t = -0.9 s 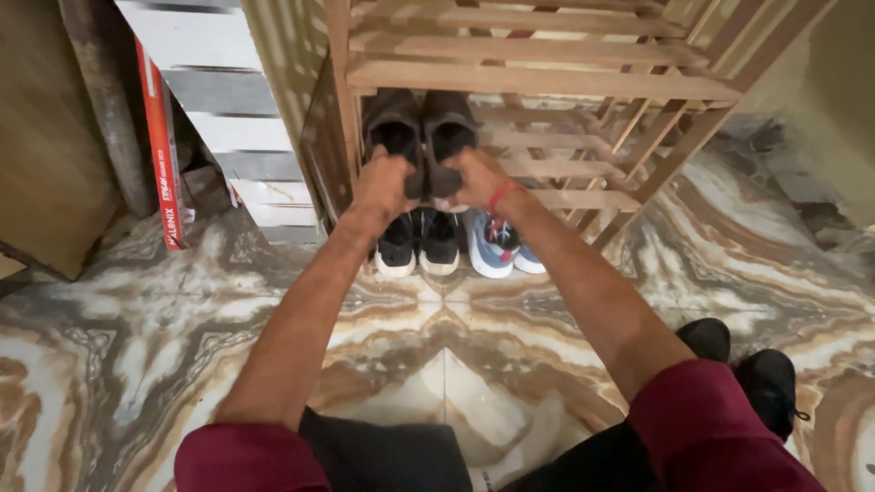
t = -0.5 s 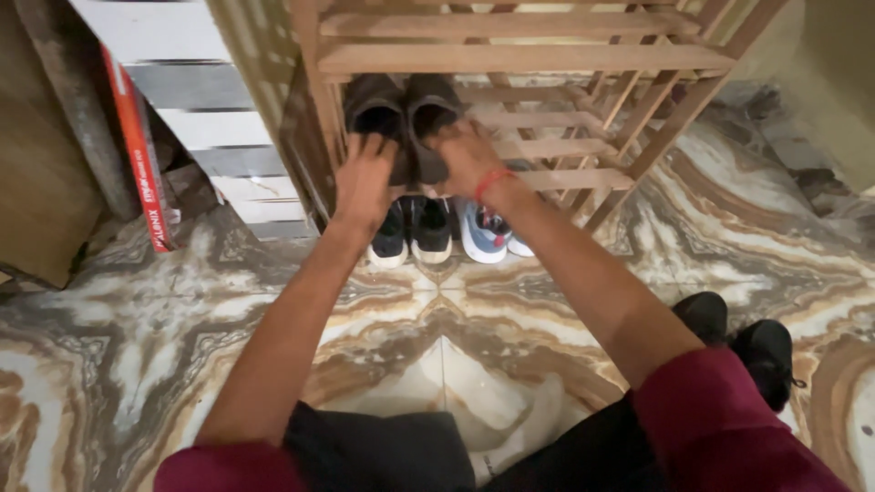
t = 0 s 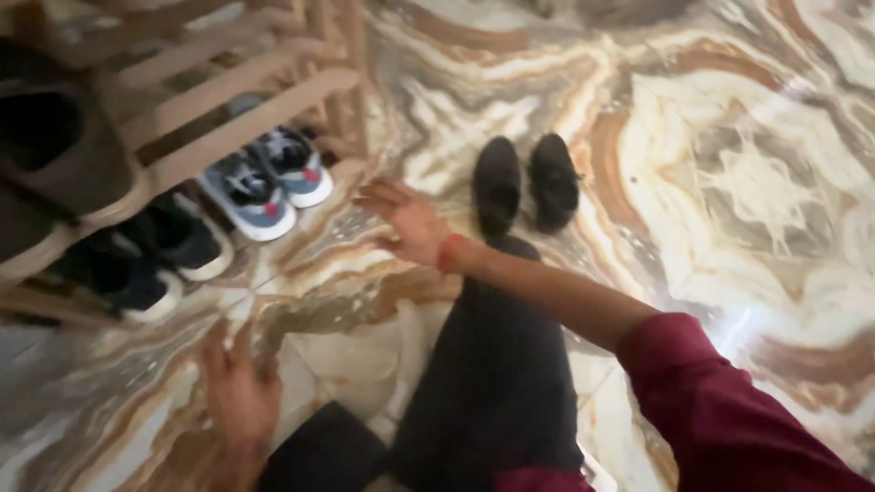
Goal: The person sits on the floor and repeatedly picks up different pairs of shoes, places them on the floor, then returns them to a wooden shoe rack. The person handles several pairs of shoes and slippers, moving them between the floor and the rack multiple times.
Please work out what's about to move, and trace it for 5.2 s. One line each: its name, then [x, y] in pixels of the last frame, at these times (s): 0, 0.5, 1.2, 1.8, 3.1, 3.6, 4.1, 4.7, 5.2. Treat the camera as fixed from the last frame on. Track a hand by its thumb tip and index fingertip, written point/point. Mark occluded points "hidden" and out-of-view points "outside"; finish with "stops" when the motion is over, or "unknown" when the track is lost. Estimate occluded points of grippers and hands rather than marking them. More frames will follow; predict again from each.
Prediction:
black lace-up shoe: [496, 184] [496, 184] [445, 196] [425, 207] [247, 340] [269, 360] [275, 350] [268, 293] [206, 145]
black lace-up shoe: [552, 182] [551, 170] [499, 188] [467, 192] [301, 302] [317, 322] [320, 318] [340, 259] [284, 117]
left hand: [279, 358]/[250, 322] [416, 319]/[412, 287] [475, 256]/[469, 237] [457, 250]/[457, 240] [318, 429]/[319, 404] [320, 438]/[308, 402] [315, 423]/[316, 402] [313, 409]/[315, 377] [269, 249]/[253, 213]
right hand: [374, 241]/[356, 197] [533, 214]/[545, 191] [515, 243]/[502, 225] [484, 242]/[479, 224] [355, 385]/[333, 384] [362, 388]/[343, 368] [368, 382]/[348, 367] [387, 361]/[373, 335] [331, 217]/[316, 184]

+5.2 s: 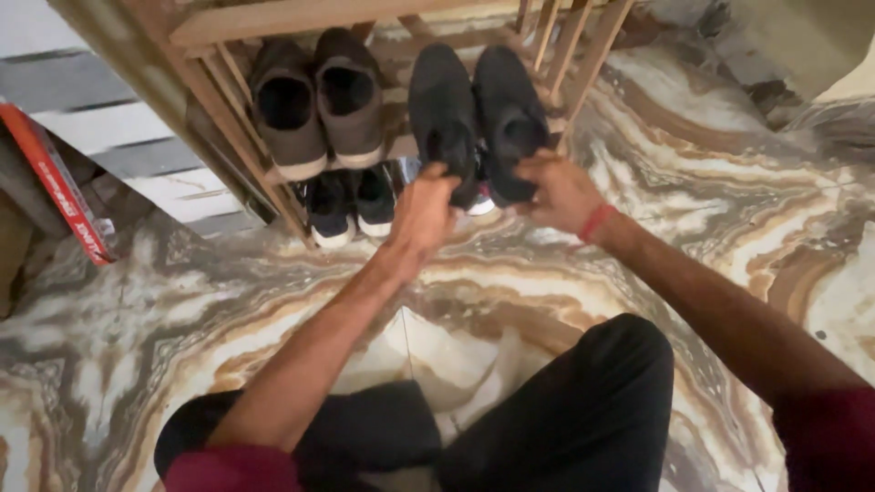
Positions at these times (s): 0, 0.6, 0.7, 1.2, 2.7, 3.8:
black lace-up shoe: [443, 120] [422, 74] stops
black lace-up shoe: [511, 120] [475, 74] stops
left hand: [455, 212]/[459, 180] [438, 140]/[442, 101] [438, 136]/[443, 99] [439, 135]/[441, 95] [459, 409]/[454, 407] [453, 437]/[444, 438]
right hand: [514, 210]/[516, 178] [491, 136]/[486, 96] [490, 135]/[483, 96] [483, 130]/[473, 95] [461, 417]/[460, 402] [459, 435]/[451, 422]

